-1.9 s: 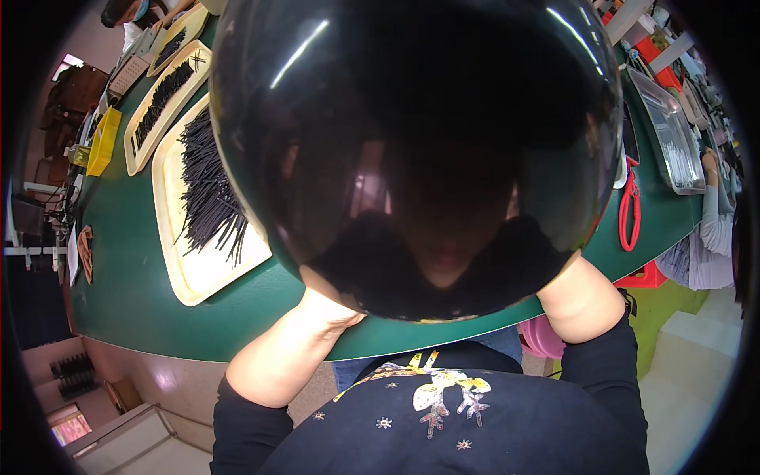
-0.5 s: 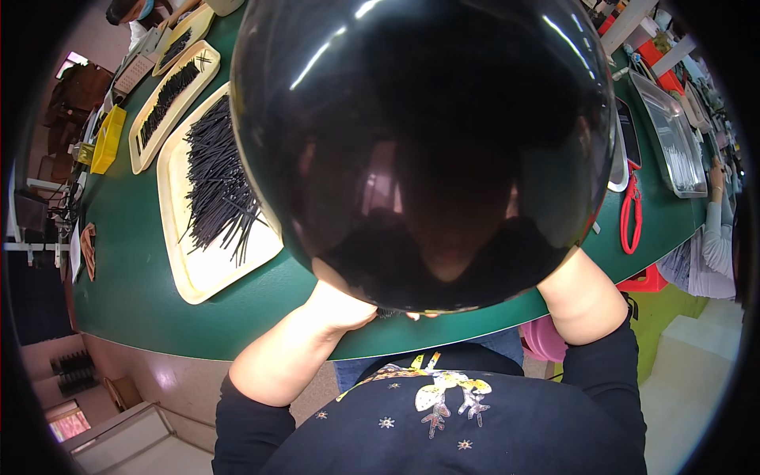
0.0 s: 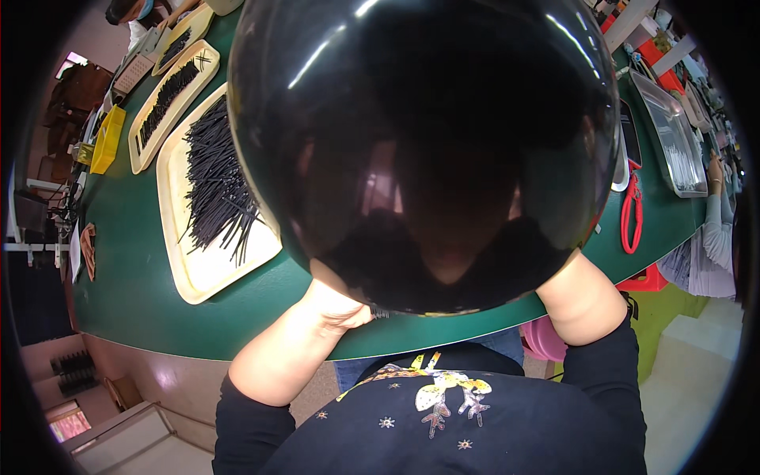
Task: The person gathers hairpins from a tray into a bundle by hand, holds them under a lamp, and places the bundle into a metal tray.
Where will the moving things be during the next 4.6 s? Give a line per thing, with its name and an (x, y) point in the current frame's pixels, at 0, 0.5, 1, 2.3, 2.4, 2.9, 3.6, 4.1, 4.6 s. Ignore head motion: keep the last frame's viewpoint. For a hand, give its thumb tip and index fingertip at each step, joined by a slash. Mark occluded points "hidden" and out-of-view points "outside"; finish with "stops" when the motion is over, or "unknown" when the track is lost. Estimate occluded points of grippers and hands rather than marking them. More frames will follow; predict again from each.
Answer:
left hand: (384, 248)/(400, 248) (385, 252)/(394, 252) (397, 246)/(424, 249) (396, 250)/(403, 251) (393, 251)/(401, 251) (386, 253)/(405, 250) (390, 249)/(402, 257) (385, 252)/(398, 248) (392, 249)/(412, 250)
right hand: (445, 238)/(426, 237) (465, 213)/(449, 218) (460, 182)/(441, 184) (436, 193)/(424, 186) (437, 184)/(428, 187) (427, 226)/(413, 229) (441, 165)/(429, 186) (418, 194)/(413, 206) (431, 197)/(424, 211)

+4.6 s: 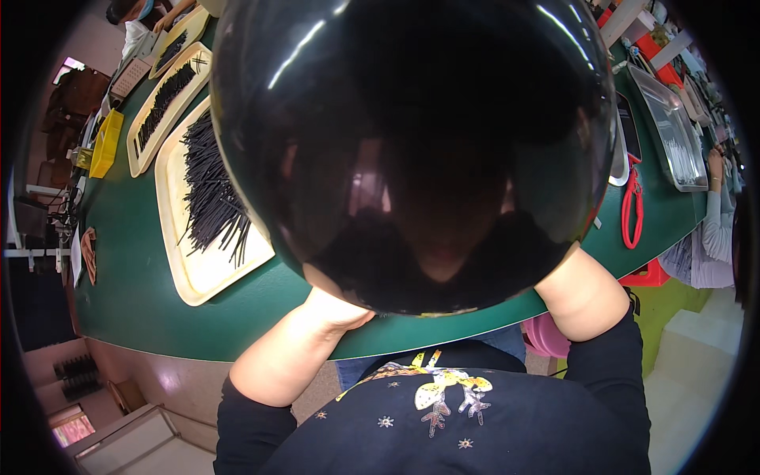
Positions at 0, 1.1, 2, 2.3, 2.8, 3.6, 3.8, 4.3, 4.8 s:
left hand: (391, 247)/(411, 248) (389, 249)/(404, 245) (372, 240)/(395, 241) (397, 254)/(418, 259) (381, 240)/(400, 248) (381, 243)/(395, 245) (388, 241)/(407, 244) (389, 245)/(409, 251) (386, 238)/(404, 241)
right hand: (428, 195)/(422, 209) (412, 224)/(403, 225) (424, 216)/(408, 210) (440, 177)/(427, 196) (429, 212)/(427, 224) (438, 200)/(431, 208) (415, 220)/(410, 229) (411, 216)/(401, 214) (419, 223)/(401, 200)

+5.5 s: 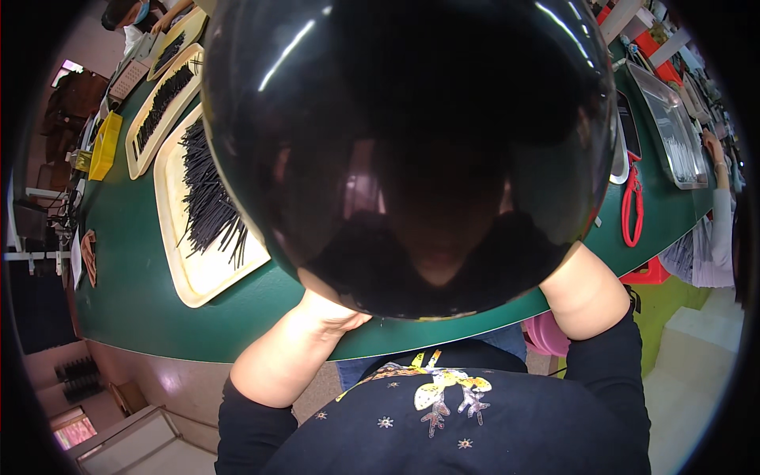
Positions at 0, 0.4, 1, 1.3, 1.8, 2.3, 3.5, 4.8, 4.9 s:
left hand: (369, 246)/(389, 255) (376, 242)/(394, 242) (378, 246)/(393, 248) (383, 246)/(394, 253) (385, 242)/(393, 248) (372, 237)/(399, 243) (392, 248)/(420, 261) (372, 233)/(395, 244) (370, 233)/(392, 244)
right hand: (443, 224)/(428, 208) (420, 216)/(409, 205) (426, 198)/(419, 192) (432, 192)/(428, 187) (431, 181)/(424, 181) (407, 231)/(400, 225) (418, 186)/(422, 212) (419, 203)/(420, 193) (421, 203)/(424, 194)

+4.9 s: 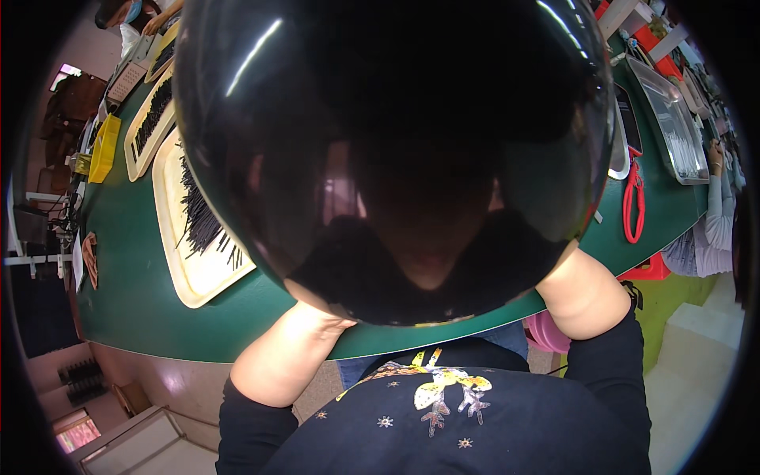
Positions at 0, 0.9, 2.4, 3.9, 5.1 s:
left hand: (368, 231)/(391, 242) (374, 238)/(392, 234) (405, 252)/(427, 262) (377, 242)/(402, 256) (393, 239)/(423, 250)
right hand: (419, 201)/(422, 191) (414, 197)/(411, 215) (430, 198)/(404, 163) (410, 241)/(396, 229) (455, 167)/(422, 139)

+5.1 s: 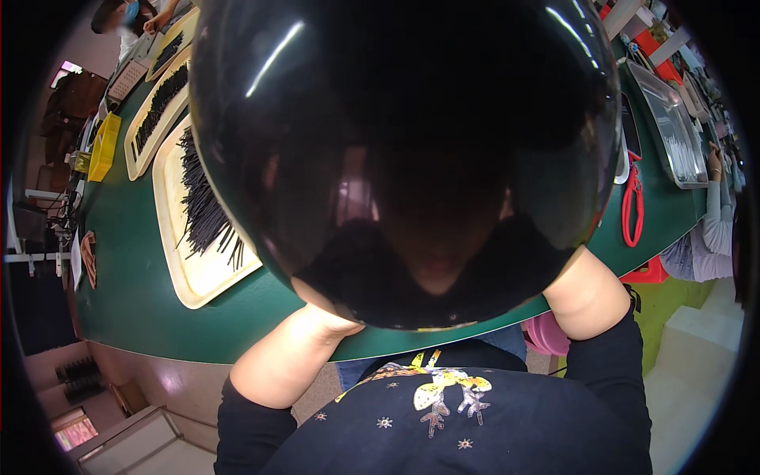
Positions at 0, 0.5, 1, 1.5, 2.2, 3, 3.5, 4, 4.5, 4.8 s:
left hand: (393, 242)/(423, 253) (385, 238)/(410, 245) (380, 249)/(405, 248) (371, 248)/(399, 250) (368, 245)/(392, 244) (368, 241)/(398, 240) (395, 241)/(419, 254) (383, 247)/(407, 255) (373, 247)/(396, 249) (370, 242)/(394, 247)
right hand: (455, 170)/(423, 142) (436, 209)/(424, 227) (432, 203)/(419, 203) (435, 217)/(418, 221) (445, 176)/(424, 197) (404, 224)/(401, 237) (405, 221)/(389, 208) (410, 216)/(401, 211) (428, 182)/(427, 204) (433, 180)/(419, 211)

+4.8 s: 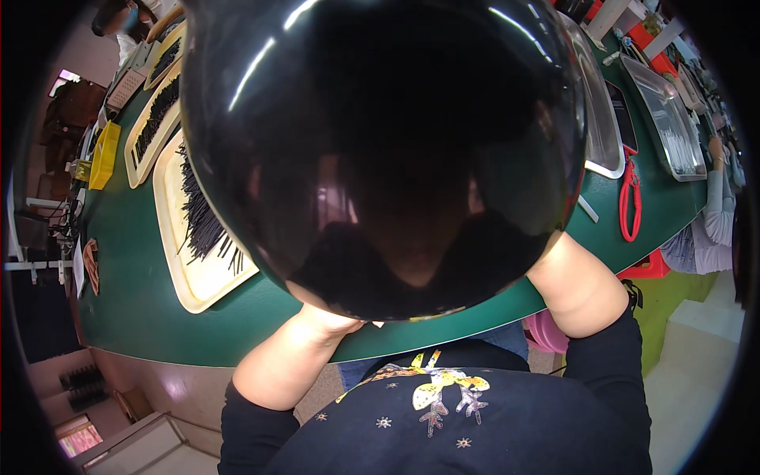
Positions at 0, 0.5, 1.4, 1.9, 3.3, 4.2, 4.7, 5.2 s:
right hand: (426, 180)/(414, 212) (419, 204)/(429, 197) (402, 230)/(407, 222) (403, 203)/(412, 204) (435, 165)/(427, 207) (409, 211)/(409, 222) (412, 186)/(416, 218) (406, 214)/(401, 225)

